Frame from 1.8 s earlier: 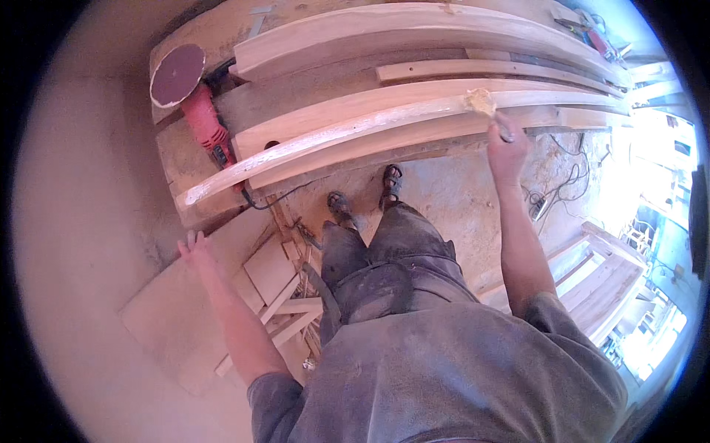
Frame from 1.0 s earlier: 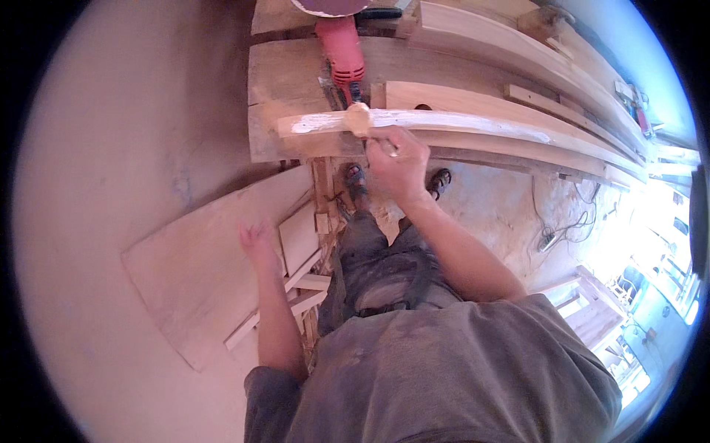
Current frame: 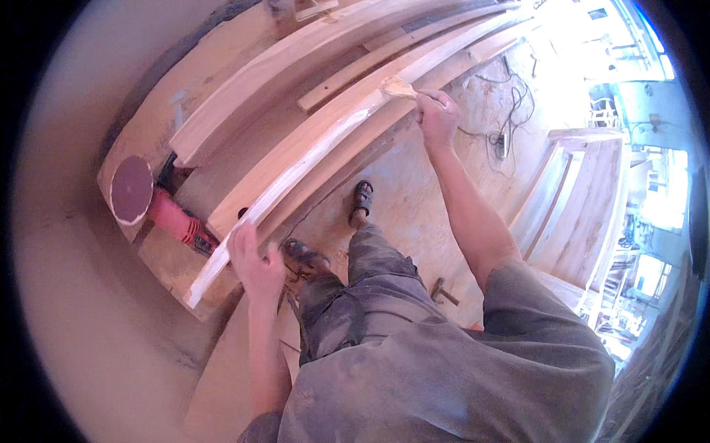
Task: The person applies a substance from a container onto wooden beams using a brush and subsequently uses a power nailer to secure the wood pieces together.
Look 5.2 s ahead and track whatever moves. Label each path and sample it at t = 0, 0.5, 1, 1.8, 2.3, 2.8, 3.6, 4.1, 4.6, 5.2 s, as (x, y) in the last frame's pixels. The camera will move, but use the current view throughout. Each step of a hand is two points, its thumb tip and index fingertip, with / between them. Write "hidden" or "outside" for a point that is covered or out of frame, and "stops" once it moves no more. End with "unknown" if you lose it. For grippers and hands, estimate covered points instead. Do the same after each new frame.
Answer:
glue brush: (408, 93) (410, 88) (388, 110) (399, 9) outside outside (302, 16) outside (449, 69) (419, 89)
long narrow wooden strip with drilled holes: (372, 103) (372, 103) (356, 116) (400, 88) (400, 88) (400, 88) (400, 88) (400, 88) (396, 86) (370, 111)
short flat wooden stirring stick: (317, 10) (317, 10) (317, 10) (317, 10) (297, 15) (278, 2) hidden hidden (317, 4) (317, 4)
left hand: (269, 246)/(251, 222) (310, 171)/(298, 139) (303, 178)/(293, 146) (277, 54)/(257, 31) (335, 14)/(336, 13) (279, 5)/outside (288, 4)/outside (284, 3)/outside (382, 97)/(370, 72) (354, 132)/(351, 100)
right hand: (420, 100)/(417, 100) (425, 90)/(422, 88) (391, 118)/(393, 115) (418, 2)/(416, 9) outside outside (307, 9)/(310, 10) outside (471, 76)/(462, 76) (444, 91)/(433, 94)

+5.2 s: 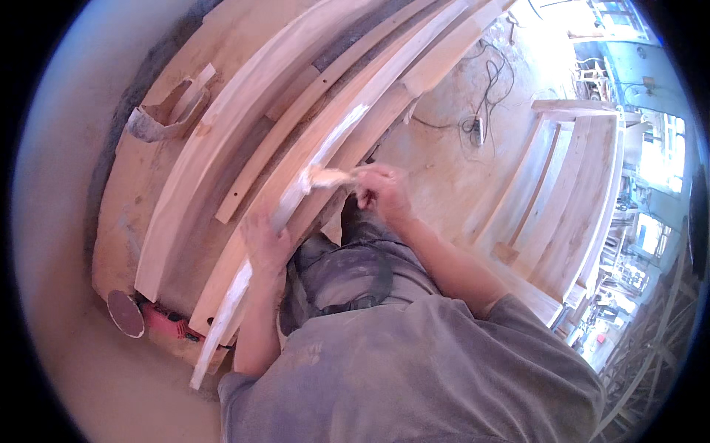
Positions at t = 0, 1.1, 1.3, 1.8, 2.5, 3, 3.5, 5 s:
glue brush: (333, 178) (344, 130) (312, 179) (402, 81) (455, 19) (436, 34) (435, 39) (190, 97)
long narrow wooden strip with drilled holes: (291, 202) (278, 204) (276, 207) (318, 151) (335, 124) (337, 119) (335, 120) (284, 197)
left hand: (279, 230)/(265, 200) (285, 225)/(244, 213) (287, 222)/(247, 210) (335, 163)/(308, 133) (340, 132)/(319, 99) (337, 131)/(316, 99) (336, 132)/(312, 101) (298, 236)/(273, 255)
right hand: (364, 174)/(354, 176) (369, 128)/(364, 133) (338, 156)/(334, 163) (416, 89)/(411, 85) (462, 28)/(459, 21) (452, 36)/(446, 32) (450, 44)/(449, 48) (218, 78)/(213, 57)

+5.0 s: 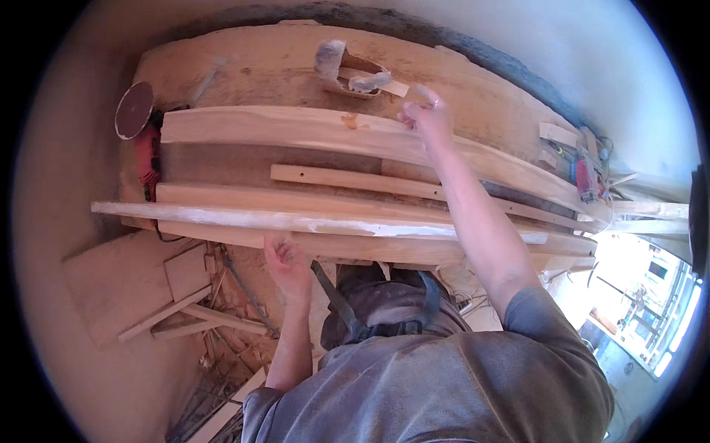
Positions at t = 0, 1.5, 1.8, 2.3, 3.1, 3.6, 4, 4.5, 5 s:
long narrow wooden strip with drilled holes: (327, 226) (327, 226) (327, 226) (327, 226) (398, 209) (441, 233) (454, 279) (467, 248) (491, 231)
left hand: (301, 248)/(271, 235) (364, 101)/(362, 93) (373, 111)/(367, 91) (388, 266)/(383, 254) (479, 262)/(458, 251) (519, 284)/(500, 276) (554, 332)/(549, 328) (560, 334)/(560, 326) (516, 272)/(517, 252)
right hand: (400, 104)/(415, 84) (375, 78)/(370, 81) (413, 106)/(404, 91) (550, 251)/(554, 243) (529, 235)/(530, 219) (566, 264)/(577, 253) (615, 326)/(626, 324) (612, 306)/(624, 300) (609, 263)/(607, 251)

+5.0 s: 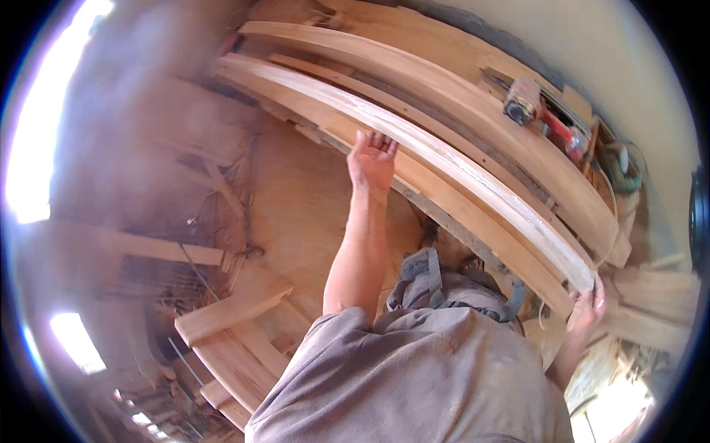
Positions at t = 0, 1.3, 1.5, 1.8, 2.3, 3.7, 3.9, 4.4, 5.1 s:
long narrow wooden strip with drilled holes: (383, 122) (457, 177) (441, 167) (425, 157) (389, 133) (505, 213) (512, 217) (520, 225) (477, 191)
left hand: (358, 130)/(378, 123) (399, 124)/(388, 132) (400, 126)/(389, 135) (401, 132)/(394, 141) (417, 138)/(401, 147) (513, 272)/(541, 246) (512, 270)/(540, 244) (510, 271)/(539, 245) (513, 271)/(535, 251)
right hand: (589, 289)/(594, 272) (573, 267)/(563, 284) (567, 267)/(559, 281) (569, 269)/(563, 282) (576, 271)/(567, 286) (570, 310)/(573, 311) (555, 303)/(561, 302) (550, 307)/(551, 306) (547, 311)/(543, 311)

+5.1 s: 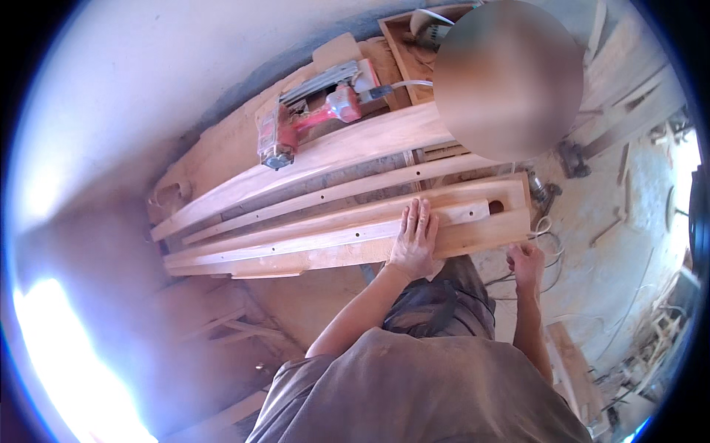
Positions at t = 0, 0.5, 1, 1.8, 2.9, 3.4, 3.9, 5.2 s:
long narrow wooden strip with drilled holes: (327, 239) (304, 251) (310, 247) (319, 242) (321, 242) (321, 242) (330, 239) (262, 246)
red pneumatic nailer: (302, 120) (296, 127) (315, 121) (510, 243) (512, 260) (513, 273) (518, 304) (357, 304)
left hand: (432, 250)/(432, 216) (450, 245)/(448, 214) (442, 247)/(441, 213) (438, 246)/(435, 213) (436, 250)/(439, 219) (435, 250)/(436, 216) (431, 250)/(429, 209) (317, 254)/(309, 225)
right hand: (506, 242)/(506, 242) (330, 120)/(325, 110) (358, 105)/(354, 87) (510, 272)/(510, 279) (499, 293)/(500, 301) (498, 301)/(502, 298) (502, 324)/(509, 313) (368, 320)/(368, 325)

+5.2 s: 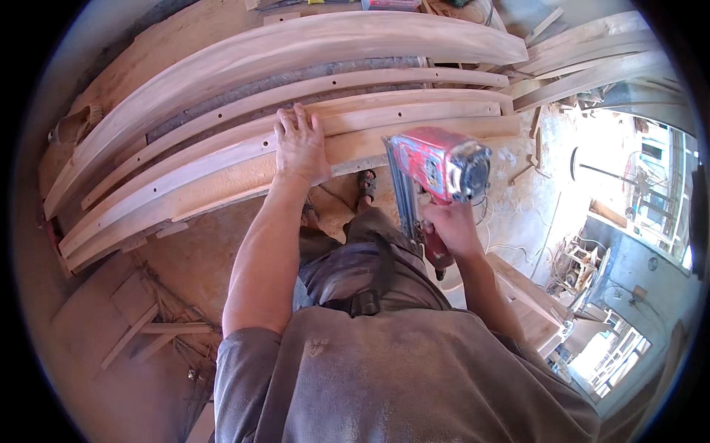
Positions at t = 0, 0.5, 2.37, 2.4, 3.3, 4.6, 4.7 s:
long narrow wooden strip with drilled holes: (222, 158) (227, 165) (216, 170) (218, 169) (194, 173) (187, 186) (186, 184)
red pneumatic nailer: (433, 177) (428, 155) (473, 169) (473, 178) (338, 258) (285, 210) (277, 202)
left hand: (314, 155)/(309, 114) (326, 161)/(317, 118) (323, 161)/(313, 121) (326, 158)/(316, 119) (171, 227)/(168, 220) (175, 216)/(167, 184) (175, 214)/(167, 182)
right hand: (425, 209)/(429, 214) (419, 189)/(424, 200) (456, 198)/(458, 199) (455, 205)/(457, 203) (320, 290)/(323, 290) (268, 250)/(277, 239) (262, 242)/(269, 241)

